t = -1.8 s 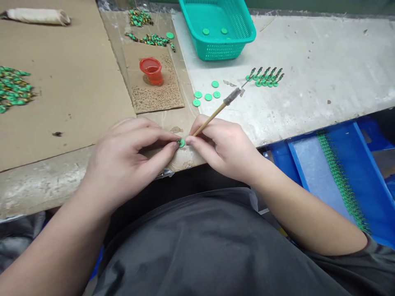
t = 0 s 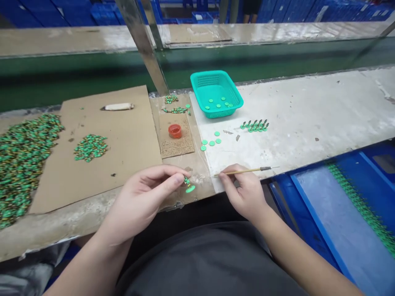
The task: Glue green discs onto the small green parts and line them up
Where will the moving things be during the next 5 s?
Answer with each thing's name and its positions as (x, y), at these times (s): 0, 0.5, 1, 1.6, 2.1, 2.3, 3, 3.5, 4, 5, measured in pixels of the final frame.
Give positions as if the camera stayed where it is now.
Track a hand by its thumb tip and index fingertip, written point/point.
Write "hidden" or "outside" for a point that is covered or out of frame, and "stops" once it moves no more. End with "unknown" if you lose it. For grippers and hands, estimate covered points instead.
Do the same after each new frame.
wooden glue stick with needle tip: (246, 171) (268, 184) (280, 181) (225, 155) (234, 158) (229, 162) stops
small green part with disc base: (189, 186) (241, 132) (247, 123) (242, 130) stops
tiny dark brown piece: (113, 175) (113, 175) (113, 175) (113, 175) (114, 184) (114, 187) (116, 204) (139, 187) (167, 179) hidden
left hand: (189, 174)/(187, 178) (247, 125)/(239, 131) (252, 118)/(248, 122) (101, 180)/(102, 178) (116, 179)/(110, 172) (108, 180)/(105, 184) (49, 208)/(93, 214) (96, 186)/(122, 190) (83, 161)/(89, 163) (112, 180)/(112, 185)
right hand: (221, 173)/(219, 179) (248, 184)/(243, 188) (261, 179)/(258, 185) (231, 167)/(237, 176) (234, 172)/(245, 180) (229, 171)/(239, 177) (50, 210)/(26, 224) (110, 191)/(95, 200) (150, 176)/(150, 183) (155, 169)/(148, 173)

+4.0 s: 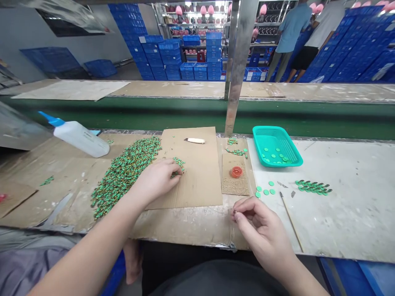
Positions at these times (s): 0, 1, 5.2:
wooden glue stick with needle tip: (291, 220) (291, 220) (253, 152)
tiny dark brown piece: (235, 214) hidden (208, 191)
small green part: hidden (195, 198) (209, 211)
left hand: (176, 176)/(177, 178) (197, 200)/(191, 202) (205, 206)/(202, 214)
right hand: (236, 212)/(235, 218) (223, 200)/(219, 202) (242, 159)/(248, 163)

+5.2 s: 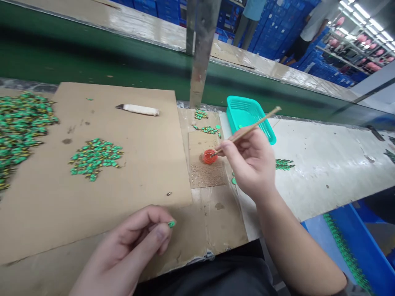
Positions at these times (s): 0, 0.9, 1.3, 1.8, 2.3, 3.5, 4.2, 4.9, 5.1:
wooden glue stick with needle tip: (248, 130) (219, 181) (221, 180) (221, 180) (220, 181) (225, 187) (227, 187) (243, 182) (273, 161)
small green part: (172, 224) (170, 222) (170, 223) (170, 224) (170, 224) (171, 224) (171, 225) (170, 224) (164, 230)
left hand: (164, 222)/(161, 229) (161, 223)/(161, 239) (163, 220)/(163, 237) (161, 223)/(161, 238) (158, 223)/(160, 237) (159, 224)/(158, 238) (158, 226)/(158, 238) (158, 225)/(160, 233) (152, 230)/(156, 236)
right hand: (224, 142)/(233, 148) (183, 202)/(195, 198) (185, 203)/(196, 199) (187, 201)/(197, 198) (186, 202)/(198, 199) (182, 214)/(194, 210) (186, 211)/(198, 205) (210, 191)/(219, 195) (240, 164)/(228, 171)

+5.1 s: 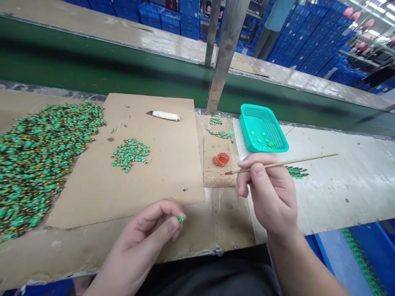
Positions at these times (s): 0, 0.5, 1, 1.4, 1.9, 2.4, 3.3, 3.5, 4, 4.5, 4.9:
wooden glue stick with needle tip: (281, 164) (199, 197) (216, 236) (234, 245) (259, 264) (264, 283) (263, 276) (268, 274) (267, 284) stops
tiny dark brown piece: (185, 190) (182, 207) (178, 232) (193, 233) (213, 251) (214, 269) (215, 263) (218, 268) (218, 276) (219, 278) (220, 279)
small green part: (181, 219) (138, 262) (160, 242) (178, 246) (196, 260) (207, 266) (210, 264) (208, 262) (210, 272) stops
left hand: (172, 217)/(174, 224) (123, 260)/(132, 268) (156, 249)/(161, 241) (177, 254)/(176, 246) (194, 269)/(189, 269) (211, 271)/(201, 277) (216, 267)/(209, 272) (199, 267)/(197, 267) (197, 271)/(203, 283) (199, 272)/(205, 284) (200, 273)/(203, 282)
right hand: (251, 165)/(240, 170) (186, 190)/(185, 194) (179, 238)/(174, 244) (197, 239)/(190, 243) (216, 253)/(220, 270) (221, 271)/outside (220, 265)/(218, 280) (219, 273)/(226, 283) (221, 276)/outside (220, 277)/outside (221, 280)/outside

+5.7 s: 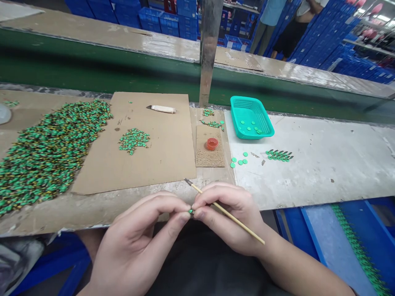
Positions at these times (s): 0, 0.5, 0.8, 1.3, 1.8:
wooden glue stick with needle tip: (225, 211) (225, 211) (226, 216) (229, 222) (234, 209)
tiny dark brown piece: (194, 212) (194, 212) (195, 219) (196, 230) (188, 202)
small green part: (191, 212) (191, 212) (192, 217) (192, 231) (184, 205)
left hand: (181, 213)/(182, 217) (181, 213)/(182, 215) (179, 221)/(181, 222) (173, 236)/(186, 231) (186, 207)/(179, 211)
right hand: (191, 213)/(192, 219) (191, 211)/(194, 219) (195, 217)/(195, 226) (193, 235)/(194, 231) (204, 203)/(203, 208)

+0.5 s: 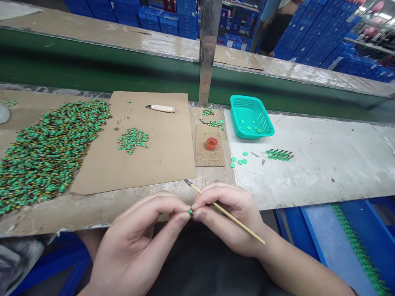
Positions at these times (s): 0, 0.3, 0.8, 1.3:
wooden glue stick with needle tip: (225, 211) (226, 217) (229, 223) (234, 210)
tiny dark brown piece: (193, 212) (194, 219) (196, 230) (188, 202)
small green part: (190, 212) (191, 217) (192, 232) (184, 205)
left hand: (180, 213)/(181, 215) (178, 221)/(181, 222) (172, 236)/(186, 231) (185, 207)/(179, 211)
right hand: (190, 211)/(193, 219) (194, 217)/(194, 226) (192, 236)/(194, 232) (204, 204)/(202, 208)

